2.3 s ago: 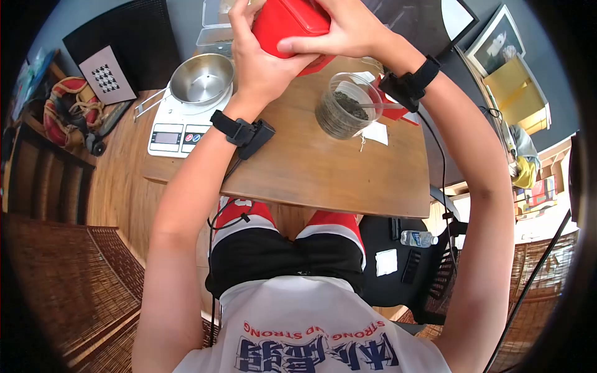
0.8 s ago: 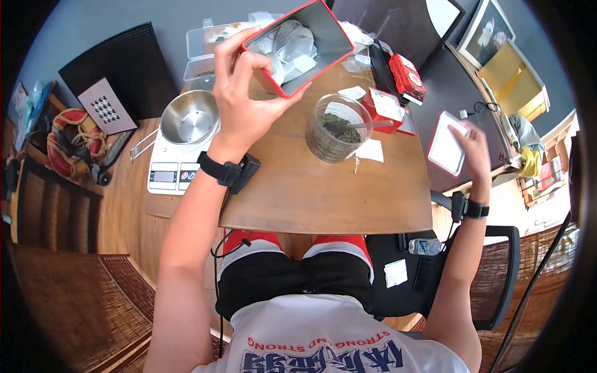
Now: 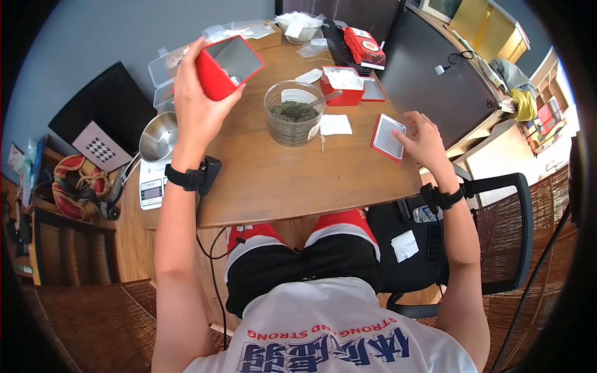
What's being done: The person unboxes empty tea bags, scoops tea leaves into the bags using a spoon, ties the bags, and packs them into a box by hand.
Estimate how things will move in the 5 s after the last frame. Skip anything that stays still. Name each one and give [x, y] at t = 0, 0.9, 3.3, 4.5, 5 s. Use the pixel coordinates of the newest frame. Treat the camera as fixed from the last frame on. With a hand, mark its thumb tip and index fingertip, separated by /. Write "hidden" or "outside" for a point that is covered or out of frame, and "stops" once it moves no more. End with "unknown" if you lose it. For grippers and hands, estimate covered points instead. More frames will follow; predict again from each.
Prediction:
tall red tin box: [228, 67] [224, 43] [229, 59] stops
bunch of white tea bags: [233, 79] [247, 93] stops
left hand: [241, 84]/[203, 38] [236, 70]/[281, 58] [97, 271]/[76, 252] [75, 331]/[64, 322] [64, 317]/[52, 306]
right hand: [396, 131]/[409, 118] [394, 172]/[399, 156] [522, 324]/[535, 319] [532, 312]/[536, 314] [520, 278]/[526, 271]

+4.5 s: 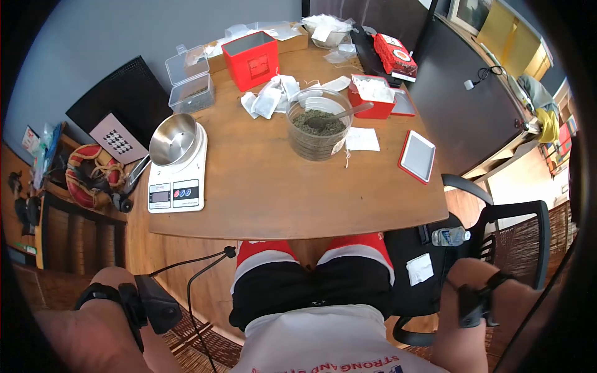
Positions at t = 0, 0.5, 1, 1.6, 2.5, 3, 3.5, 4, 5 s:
clear round tub of tea leaves: [318, 124] [318, 124] [318, 124] [315, 159] [323, 182] [310, 160] stops
metal spoon: [347, 113] [347, 113] [347, 113] [343, 162] [343, 198] [337, 169] [337, 161] stops
filled white drawstring tea bag: [309, 93] [309, 93] [309, 93] [309, 93] [309, 93] [312, 99] [302, 116] [297, 112] [297, 114]
left hand: [71, 319]/[61, 309] [61, 305]/[50, 293] [89, 173]/[93, 77] [286, 142]/[280, 145] [305, 141]/[312, 134] [282, 140]/[290, 126] [291, 124]/[291, 107] [288, 129]/[281, 115] [285, 122]/[279, 106]

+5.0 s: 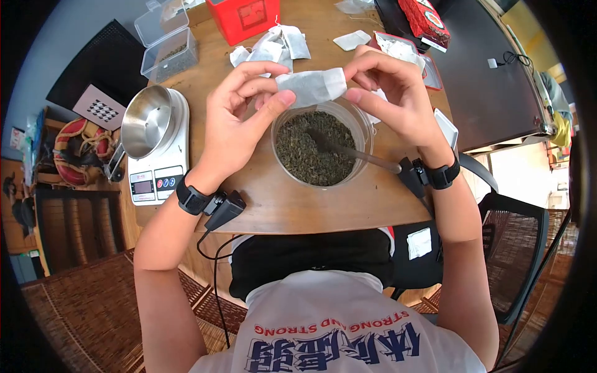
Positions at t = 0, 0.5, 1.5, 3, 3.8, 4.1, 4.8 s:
filled white drawstring tea bag: [311, 88] [323, 97] [314, 143] [318, 139] [317, 140] [318, 125] [332, 143]
left hand: [292, 98]/[284, 73] [296, 108]/[291, 91] [301, 125]/[306, 112] [307, 129]/[303, 120] [307, 128]/[306, 122] [304, 127]/[304, 118] [317, 140]/[317, 131]
right hand: [345, 100]/[341, 85] [357, 102]/[348, 82] [325, 127]/[322, 121] [496, 89]/[481, 89] [304, 255]/[309, 253] [275, 228]/[259, 215] [265, 217]/[263, 212]

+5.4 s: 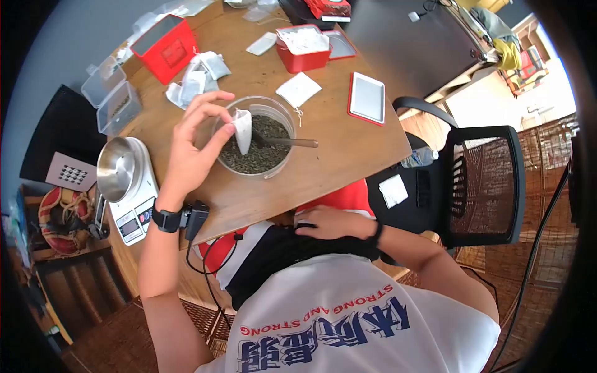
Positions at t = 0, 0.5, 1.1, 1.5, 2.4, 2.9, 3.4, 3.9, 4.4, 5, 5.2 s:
filled white drawstring tea bag: [243, 130] [244, 130] [243, 131] [241, 132] [236, 124] [237, 124] [234, 137] [242, 139] [244, 137] [239, 144] [246, 143]
left hand: [229, 128]/[228, 125] [229, 127]/[227, 125] [230, 128]/[226, 126] [228, 132]/[225, 128] [227, 133]/[224, 124] [227, 137]/[224, 126] [226, 134]/[222, 129] [230, 143]/[228, 135] [233, 152]/[232, 136] [233, 150]/[232, 139] [232, 143]/[227, 135]
right hand: [299, 230]/[299, 225] [360, 210]/[355, 194] [366, 214]/[360, 199] [371, 201]/[364, 189] [264, 190]/[257, 180] [231, 180]/[226, 170] [277, 221]/[269, 209] [313, 125]/[320, 114] [274, 144]/[257, 127] [264, 142]/[254, 130] [264, 141]/[258, 128]

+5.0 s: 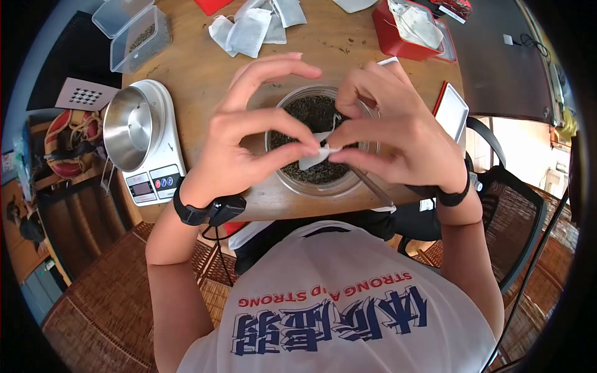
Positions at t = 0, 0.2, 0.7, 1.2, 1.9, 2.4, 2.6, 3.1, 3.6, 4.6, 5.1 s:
filled white drawstring tea bag: [316, 152] [327, 156] [325, 161] [326, 159] [346, 119] [384, 147] [378, 145] [371, 144] stops
left hand: [303, 153]/[309, 142] [305, 145]/[304, 135] [313, 157]/[312, 140] [305, 157]/[300, 144] [296, 138]/[296, 128] [308, 170]/[304, 142] [301, 161]/[311, 130] [292, 147]/[311, 133] stops
right hand: [350, 161]/[345, 145] [350, 160]/[350, 143] [346, 160]/[343, 154] [344, 162]/[345, 139] [351, 148]/[346, 94] [403, 174]/[381, 122] [397, 180]/[376, 128] [395, 176]/[376, 126] [388, 175]/[370, 122] [384, 170]/[370, 119] [381, 166]/[368, 115]

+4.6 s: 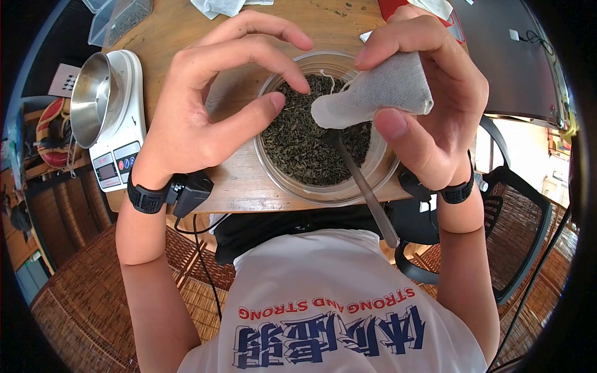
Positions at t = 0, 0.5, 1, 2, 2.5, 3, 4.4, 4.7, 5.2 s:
filled white drawstring tea bag: [375, 91] [374, 92] [374, 92] [373, 92] [373, 92] [373, 92] [361, 90] [341, 93] [318, 96]
right hand: [402, 131]/[377, 57] [397, 126]/[374, 54] [396, 129]/[373, 57] [390, 124]/[372, 55] [381, 128]/[372, 56] [381, 130]/[372, 58] [375, 119]/[367, 56] [357, 115]/[343, 67] [345, 123]/[324, 60]

